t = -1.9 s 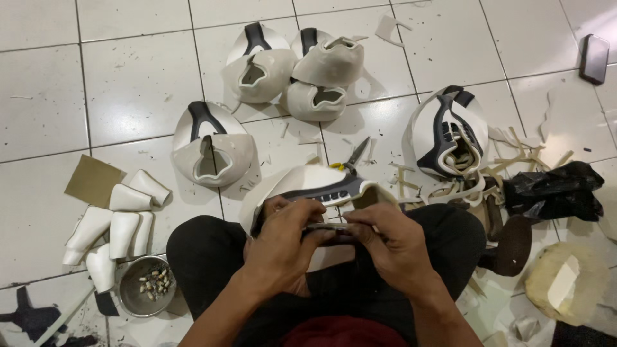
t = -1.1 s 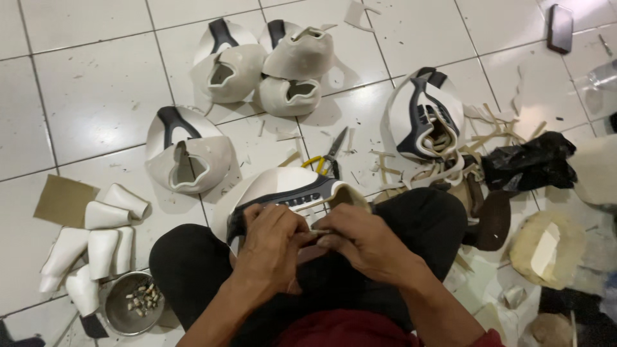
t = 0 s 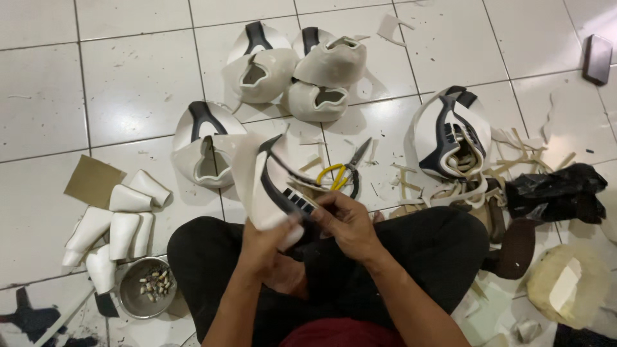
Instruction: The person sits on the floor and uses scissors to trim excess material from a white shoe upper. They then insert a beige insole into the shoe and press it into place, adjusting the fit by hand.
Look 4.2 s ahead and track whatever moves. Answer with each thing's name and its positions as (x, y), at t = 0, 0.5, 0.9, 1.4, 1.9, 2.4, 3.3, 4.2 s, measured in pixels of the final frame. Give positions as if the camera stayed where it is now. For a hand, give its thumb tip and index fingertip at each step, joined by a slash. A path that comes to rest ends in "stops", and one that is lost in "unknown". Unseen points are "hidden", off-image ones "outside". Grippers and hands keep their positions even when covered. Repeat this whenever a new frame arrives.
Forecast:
white and navy shoe upper: (275, 188) (245, 194) (240, 193) (229, 190) (234, 187) (235, 186) (237, 188) (253, 191)
yellow-handled scissors: (347, 170) (343, 173) (347, 177) (353, 240) (354, 242) (352, 240) (357, 242) (342, 243)
left hand: (294, 229)/(278, 204) (247, 224)/(236, 191) (243, 225)/(238, 197) (230, 229)/(229, 206) (238, 233)/(237, 213) (243, 229)/(236, 200) (244, 229)/(238, 196) (273, 228)/(262, 222)
right hand: (315, 215)/(314, 211) (334, 186)/(351, 185) (330, 197)/(351, 194) (348, 265)/(348, 247) (351, 270)/(377, 257) (350, 267)/(377, 255) (355, 269)/(381, 256) (335, 267)/(357, 255)

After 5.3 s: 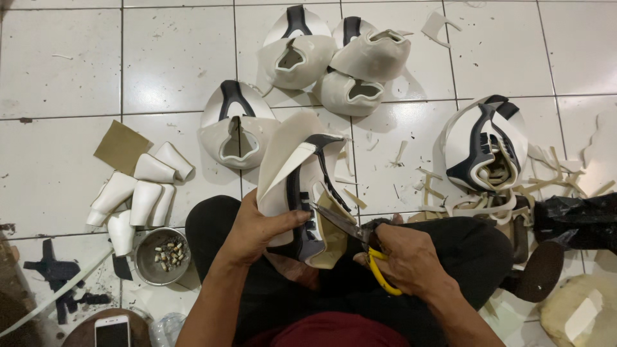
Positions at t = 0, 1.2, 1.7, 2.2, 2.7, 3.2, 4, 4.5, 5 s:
white and navy shoe upper: (304, 188) (303, 195) (329, 210) (325, 262) (313, 253) (383, 232) (499, 172) (492, 140) (490, 147)
yellow-handled scissors: (362, 239) (368, 178) (368, 178) stops
left hand: (309, 221)/(301, 197) (287, 204)/(298, 194) (329, 240)/(331, 219) (298, 227)/(299, 226) (287, 205)/(278, 213) (289, 189)/(293, 197) (286, 187)/(289, 192) (288, 184)/(290, 188) (299, 103)/(290, 87)
right hand: (359, 264)/(388, 255) (386, 190)/(378, 188) (354, 249)/(355, 248) (339, 308)/(360, 321) (347, 327)/(350, 307) (452, 271)/(448, 256) (498, 205)/(501, 202) (480, 180)/(491, 169) (353, 208)/(350, 195)

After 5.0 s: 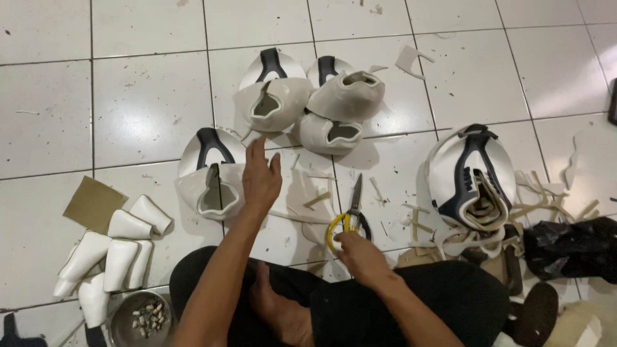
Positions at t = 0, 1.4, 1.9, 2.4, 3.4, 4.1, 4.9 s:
yellow-handled scissors: (353, 214) hidden hidden (388, 267) stops
white and navy shoe upper with beige lining: (273, 92) (341, 215) (359, 217) (347, 265) (328, 310) (338, 312) (330, 317)
left hand: (275, 160)/(265, 142) (311, 311)/(324, 305) (309, 330)/(327, 324) (317, 327)/(324, 311) (323, 306)/(321, 313) (311, 325)/(314, 275) (329, 337)/(333, 292)
right hand: (340, 257)/(336, 243) (409, 275)/(398, 240) (413, 290)/(411, 258) (421, 284)/(402, 262) (375, 333)/(359, 306) (395, 331)/(380, 291) (368, 330)/(355, 295)

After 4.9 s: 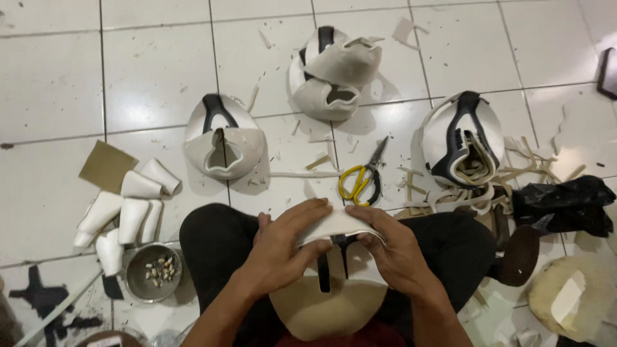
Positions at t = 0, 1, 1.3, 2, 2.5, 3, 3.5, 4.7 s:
white and navy shoe upper with beige lining: (330, 255) (366, 207) (363, 207) (335, 232) (342, 216) (351, 210) stops
left hand: (328, 248)/(332, 214) (361, 241)/(347, 216) (353, 232)/(361, 219) (283, 168)/(288, 175) (319, 193)/(325, 181) (325, 206)/(335, 203) (336, 198)/(332, 206) (344, 217)/(341, 204)
right hand: (362, 238)/(351, 216) (381, 222)/(367, 213) (364, 233)/(359, 210) (360, 243)/(357, 226) (367, 232)/(360, 210) (344, 236)/(342, 208) (351, 248)/(341, 224) (363, 226)/(361, 208)

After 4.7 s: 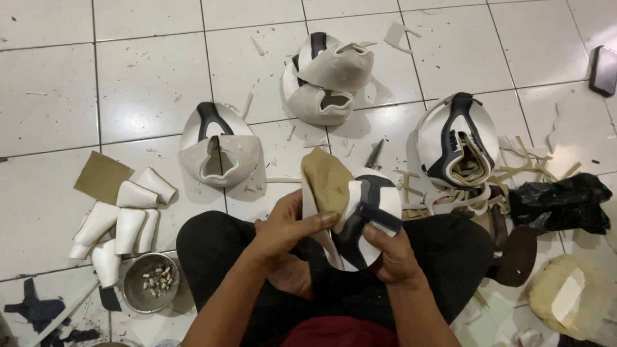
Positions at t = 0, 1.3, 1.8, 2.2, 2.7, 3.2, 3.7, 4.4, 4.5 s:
white and navy shoe upper with beige lining: (349, 212) (353, 211) (351, 237) (337, 230) (334, 225) (336, 231) (335, 237) stops
left hand: (339, 222)/(336, 209) (330, 209)/(318, 196) (324, 201)/(331, 206) (341, 206)/(343, 202) (332, 214)/(329, 207) (330, 200)/(325, 212) (340, 214)/(343, 208) (349, 208)/(345, 212) (349, 202)/(340, 205)
right hand: (359, 231)/(357, 212) (365, 227)/(361, 208) (415, 215)/(374, 202) (367, 233)/(363, 210) (370, 238)/(367, 215) (347, 254)/(344, 230) (364, 249)/(352, 222) (352, 252)/(344, 233) (351, 249)/(345, 238)

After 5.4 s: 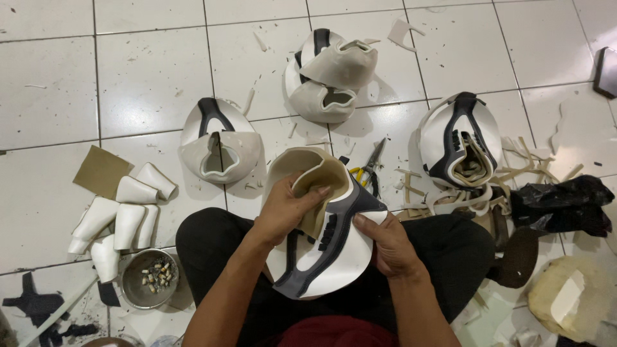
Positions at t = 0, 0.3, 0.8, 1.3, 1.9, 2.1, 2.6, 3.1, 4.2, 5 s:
white and navy shoe upper with beige lining: (324, 224) (322, 223) (327, 228) (333, 222) (326, 226) (332, 218) (336, 224) (337, 221) (348, 194) (368, 191)
left hand: (334, 189)/(325, 194) (333, 192)/(324, 196) (338, 205)/(331, 200) (339, 207)/(335, 200) (327, 201)/(327, 197) (339, 200)/(335, 190) (334, 203)/(330, 202) (331, 206)/(333, 200) (318, 263)/(328, 194) (337, 260)/(329, 191)
right hand: (354, 225)/(351, 213) (352, 225)/(349, 212) (409, 217)/(365, 218) (381, 240)/(375, 235) (363, 245)/(359, 238) (359, 235)/(355, 230) (365, 224)/(356, 210) (364, 227)/(356, 221) (357, 243)/(355, 222) (356, 232)/(350, 215)

